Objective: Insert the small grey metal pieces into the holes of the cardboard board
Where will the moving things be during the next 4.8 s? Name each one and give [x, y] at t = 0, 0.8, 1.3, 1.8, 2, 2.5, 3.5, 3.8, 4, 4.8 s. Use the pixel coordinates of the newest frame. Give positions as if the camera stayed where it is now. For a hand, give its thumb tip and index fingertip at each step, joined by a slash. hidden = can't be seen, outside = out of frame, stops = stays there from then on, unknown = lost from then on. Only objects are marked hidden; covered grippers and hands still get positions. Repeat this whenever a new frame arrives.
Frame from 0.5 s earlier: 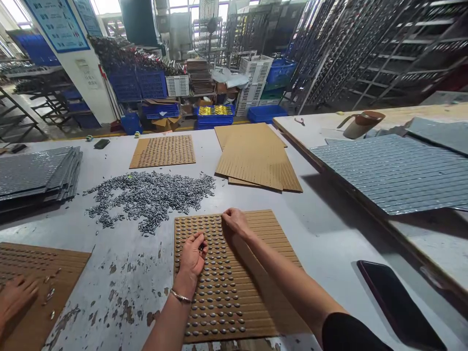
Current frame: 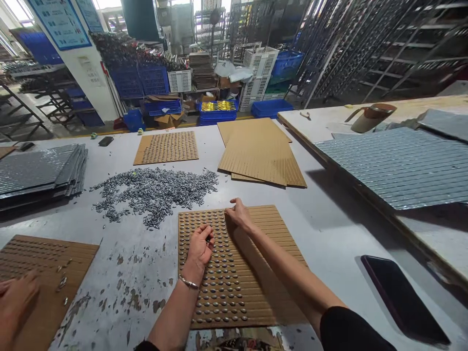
handful of small grey metal pieces: [208, 240] [213, 244] [211, 246] [218, 249] [220, 251] [213, 252] [214, 254] stops
small grey metal piece: hidden hidden hidden [223, 239] [229, 236] [228, 217] hidden hidden hidden hidden
left hand: [212, 227]/[208, 227] [217, 233]/[216, 233] [215, 234]/[214, 233] [223, 237]/[219, 238] [222, 237]/[221, 238] [216, 238]/[215, 242] [217, 238]/[217, 241] [217, 239]/[217, 241] [216, 239]/[217, 242] [216, 242]/[215, 245]
right hand: [228, 210]/[229, 205] [230, 216]/[232, 220] [229, 213]/[229, 210] [223, 238]/[224, 241] [230, 230]/[231, 234] [229, 218]/[230, 221] [232, 221]/[231, 223] [230, 221]/[230, 221] stops

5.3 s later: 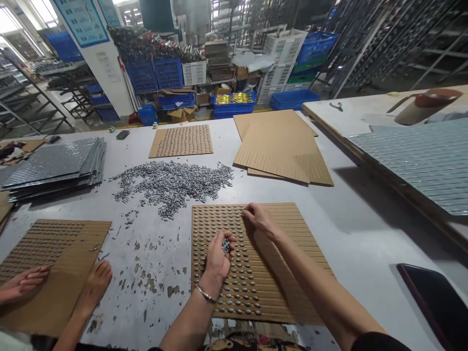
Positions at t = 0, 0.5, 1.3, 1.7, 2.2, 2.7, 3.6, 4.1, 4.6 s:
handful of small grey metal pieces: [226, 247] [233, 251] [235, 256] [237, 261] [230, 258] [228, 250] [236, 251] [233, 253] [232, 251]
small grey metal piece: hidden [232, 242] [238, 245] [252, 240] [257, 229] [244, 219] hidden hidden hidden
left hand: [224, 232]/[229, 236] [226, 233]/[238, 239] [238, 241]/[236, 247] [240, 245]/[234, 248] [235, 244]/[230, 243] [233, 239]/[231, 238] [241, 240]/[234, 239] [235, 239]/[233, 241] [231, 237]/[233, 239]
right hand: [244, 211]/[246, 215] [236, 247]/[233, 248] [241, 246]/[242, 251] [251, 239]/[252, 235] [258, 232]/[256, 230] [248, 219]/[247, 220] [239, 240]/[240, 241] [249, 223]/[247, 225] [248, 222]/[246, 223]

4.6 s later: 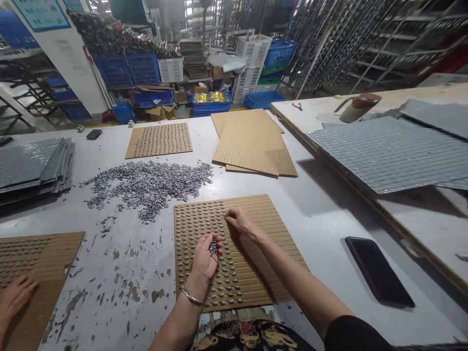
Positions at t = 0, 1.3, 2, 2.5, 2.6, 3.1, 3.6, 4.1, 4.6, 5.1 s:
handful of small grey metal pieces: [214, 248] [221, 251] [219, 256] [215, 255] [215, 255] [221, 254] [216, 253] [218, 255] stops
left hand: [212, 234]/[214, 236] [224, 237]/[223, 240] [219, 245]/[220, 244] [217, 243]/[215, 246] [218, 242]/[215, 244] [225, 241]/[221, 241] [218, 239]/[215, 243] [219, 240]/[216, 243] [221, 243]/[219, 244] [221, 245]/[219, 241]
right hand: [227, 217]/[226, 218] [231, 229]/[231, 233] [237, 225]/[234, 228] [229, 221]/[228, 223] [229, 221]/[229, 222] [227, 239]/[227, 242] [230, 225]/[227, 226] [227, 241]/[224, 240] [234, 229]/[234, 235] [231, 230]/[230, 230]

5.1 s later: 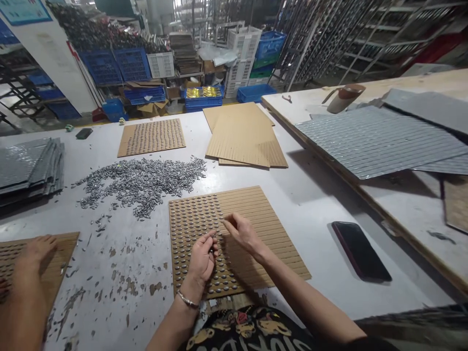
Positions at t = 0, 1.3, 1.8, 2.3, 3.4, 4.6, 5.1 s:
handful of small grey metal pieces: [211, 249] [213, 243] [214, 243] [212, 247] [215, 255] [215, 260] [220, 262]
left hand: [214, 237]/[213, 234] [205, 231]/[214, 229] [209, 234]/[215, 231] [211, 238]/[212, 235] [216, 244]/[215, 245] [218, 247]/[214, 249] [223, 251]/[219, 250]
right hand: [224, 223]/[224, 223] [222, 247]/[219, 249] [226, 246]/[226, 251] [230, 240]/[231, 244] [228, 227]/[227, 227] [229, 233]/[227, 235] [229, 247]/[226, 246]

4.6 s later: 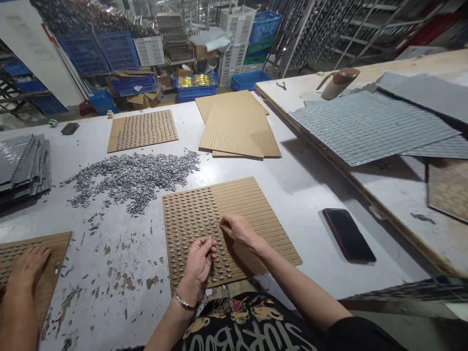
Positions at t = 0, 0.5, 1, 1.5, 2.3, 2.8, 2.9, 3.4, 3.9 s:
handful of small grey metal pieces: [209, 252] [214, 253] [211, 251] [215, 254] [209, 255] [220, 260] [220, 259] [211, 257] [219, 260]
left hand: [213, 239]/[209, 241] [217, 243]/[214, 242] [212, 239]/[210, 242] [217, 242]/[216, 243] [213, 240]/[212, 243] [222, 245]/[221, 249] [221, 244]/[220, 247] [214, 243]/[215, 243] [220, 246]/[219, 246]
right hand: [224, 225]/[221, 227] [223, 239]/[221, 238] [226, 228]/[225, 233] [223, 242]/[221, 242] [227, 231]/[228, 236] [226, 244]/[224, 246] [228, 241]/[227, 245] [228, 236]/[228, 233] [232, 242]/[231, 247]

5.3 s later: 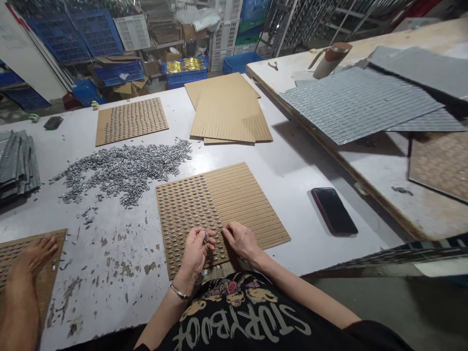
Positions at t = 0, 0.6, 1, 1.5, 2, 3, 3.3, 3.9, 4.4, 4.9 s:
handful of small grey metal pieces: [205, 240] [217, 251] [205, 249] [217, 256] [209, 251] [209, 257] [212, 259] [223, 265] [211, 265] [226, 276]
left hand: [206, 229]/[204, 231] [219, 238]/[217, 237] [208, 234]/[207, 236] [222, 244]/[219, 243] [210, 237]/[207, 237] [213, 242]/[211, 241] [218, 246]/[214, 245] [226, 250]/[225, 252] [217, 254]/[215, 251] [234, 281]/[235, 257]
right hand: [225, 228]/[226, 233] [226, 238]/[224, 240] [226, 234]/[226, 236] [225, 242]/[224, 243] [228, 237]/[229, 242] [231, 241]/[230, 246] [230, 243]/[229, 241] [232, 251]/[233, 255] [233, 246]/[233, 249] [230, 267]/[230, 270]

